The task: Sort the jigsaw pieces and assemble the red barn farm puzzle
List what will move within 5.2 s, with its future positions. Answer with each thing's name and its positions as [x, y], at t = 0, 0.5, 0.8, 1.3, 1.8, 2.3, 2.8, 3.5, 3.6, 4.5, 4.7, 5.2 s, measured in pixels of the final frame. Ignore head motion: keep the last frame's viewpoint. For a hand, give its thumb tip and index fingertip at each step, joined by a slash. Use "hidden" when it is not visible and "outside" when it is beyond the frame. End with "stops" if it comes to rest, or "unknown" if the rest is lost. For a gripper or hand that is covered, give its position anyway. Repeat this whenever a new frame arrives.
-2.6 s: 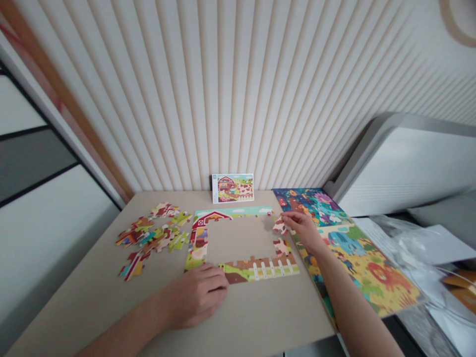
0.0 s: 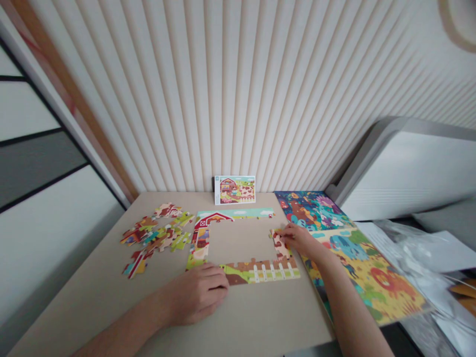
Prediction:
left hand: [222, 301]/[227, 302] [222, 301]/[227, 301] [222, 301]/[227, 302] [221, 301]/[227, 301] [221, 302]/[225, 300] [191, 246]/[191, 251] [177, 249]/[181, 245] [183, 249]/[178, 237] [182, 249]/[179, 235] [203, 254]/[212, 245] [215, 270]/[224, 261] [215, 272]/[223, 266]
right hand: [283, 238]/[276, 237] [279, 238]/[277, 239] [277, 236]/[274, 229] [276, 236]/[274, 226] [276, 236]/[275, 227] [275, 236]/[276, 227] [275, 236]/[275, 227] [277, 236]/[274, 227] [278, 236]/[274, 227] [279, 234]/[274, 228] [279, 235]/[275, 227] [278, 236]/[276, 224]

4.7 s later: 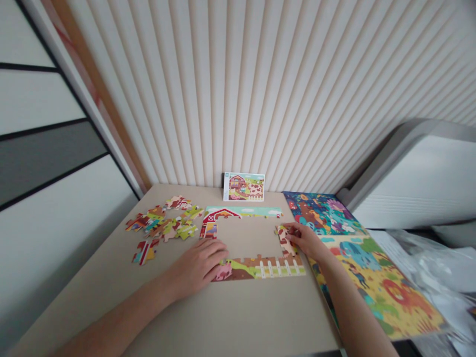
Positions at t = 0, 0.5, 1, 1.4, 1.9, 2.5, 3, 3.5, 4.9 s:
left hand: [221, 264]/[231, 257] [221, 266]/[229, 261] [222, 266]/[230, 260] [221, 266]/[230, 260] [221, 266]/[230, 260] [221, 266]/[230, 260] [222, 266]/[230, 261] [222, 267]/[228, 262] [131, 213]/[140, 205]
right hand: [286, 235]/[282, 227] [286, 237]/[284, 225] [291, 225]/[290, 221] [288, 227]/[284, 225] [287, 229]/[286, 230] [289, 229]/[287, 229] [289, 231]/[288, 232] [286, 234]/[284, 232] [286, 232]/[283, 233]

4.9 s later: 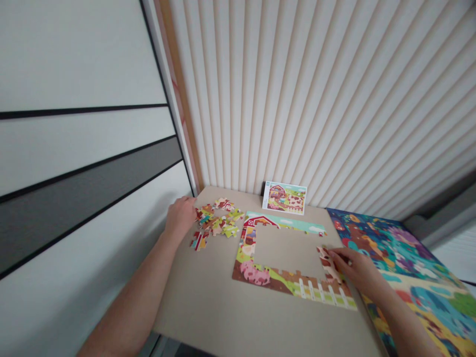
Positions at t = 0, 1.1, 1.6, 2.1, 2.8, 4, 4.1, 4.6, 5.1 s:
red and white barn jigsaw piece: [228, 205] [228, 205] [224, 215] [223, 215] hidden hidden hidden hidden hidden
brown and cream jigsaw piece: hidden hidden hidden hidden hidden [193, 216] [194, 216] [206, 213] [201, 211]
left hand: [192, 207]/[198, 201] [222, 214]/[223, 210] [222, 214]/[221, 204] [214, 209]/[215, 205] [224, 215]/[223, 210] [197, 217]/[192, 219] [197, 219]/[193, 219] [211, 220]/[207, 210] [206, 221]/[203, 209]

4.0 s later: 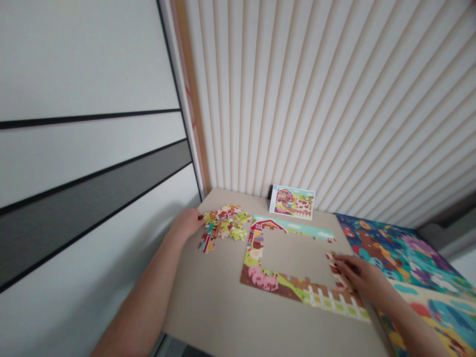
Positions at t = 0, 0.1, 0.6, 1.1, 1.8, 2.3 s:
brown and cream jigsaw piece: [201, 217] [201, 217] [214, 215] [209, 213] hidden hidden
left hand: [205, 219]/[200, 221] [204, 220]/[201, 221] [218, 222]/[215, 212] [214, 223]/[210, 211] [218, 208]/[218, 197] [220, 240]/[219, 230]

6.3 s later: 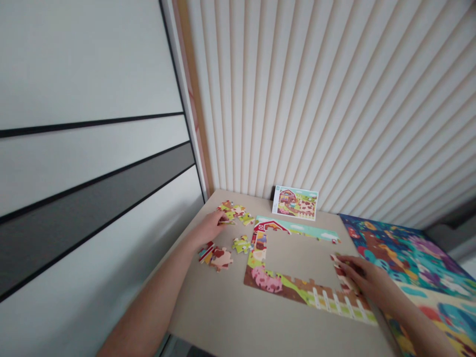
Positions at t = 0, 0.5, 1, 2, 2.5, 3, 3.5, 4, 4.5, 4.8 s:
green and brown jigsaw edge piece: [225, 218] [258, 232] [297, 277] [339, 247] [333, 245] stops
left hand: [227, 225]/[228, 222] [258, 236]/[259, 231] [285, 287]/[299, 268] [266, 258]/[268, 253] stops
right hand: [343, 266]/[336, 260] [333, 266]/[325, 262] [298, 282]/[297, 282] [344, 249]/[342, 237] [335, 249]/[332, 246] [335, 252]/[327, 245] [330, 252]/[325, 247] [329, 254]/[327, 244] [333, 256]/[327, 245] [335, 255]/[330, 242]

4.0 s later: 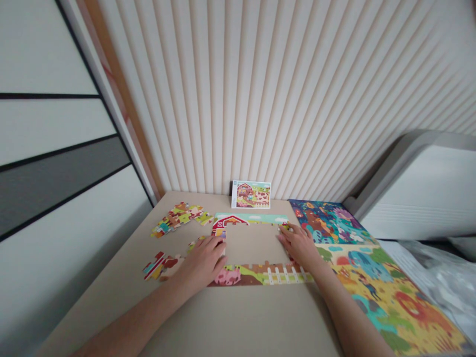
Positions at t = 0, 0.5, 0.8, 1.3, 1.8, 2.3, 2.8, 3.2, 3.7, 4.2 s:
lime green jigsaw piece: [205, 218] [205, 218] [205, 218] [205, 218] [205, 218] [200, 228] [202, 225] [220, 229] [239, 252] [250, 253]
left hand: [225, 255]/[228, 251] [225, 255]/[228, 251] [225, 257]/[229, 249] [221, 277]/[227, 243] [201, 233]/[208, 226] [203, 232]/[200, 227] [199, 229]/[204, 216] [219, 234]/[219, 219] [240, 255]/[235, 248] [240, 265]/[245, 253]
right hand: [281, 236]/[279, 227] [284, 236]/[280, 228] [285, 235]/[282, 224] [284, 237]/[281, 226] [287, 235]/[285, 224] [286, 236]/[283, 226] [286, 237]/[283, 226] [283, 235]/[279, 224] [249, 265]/[243, 262] [260, 250]/[256, 255]

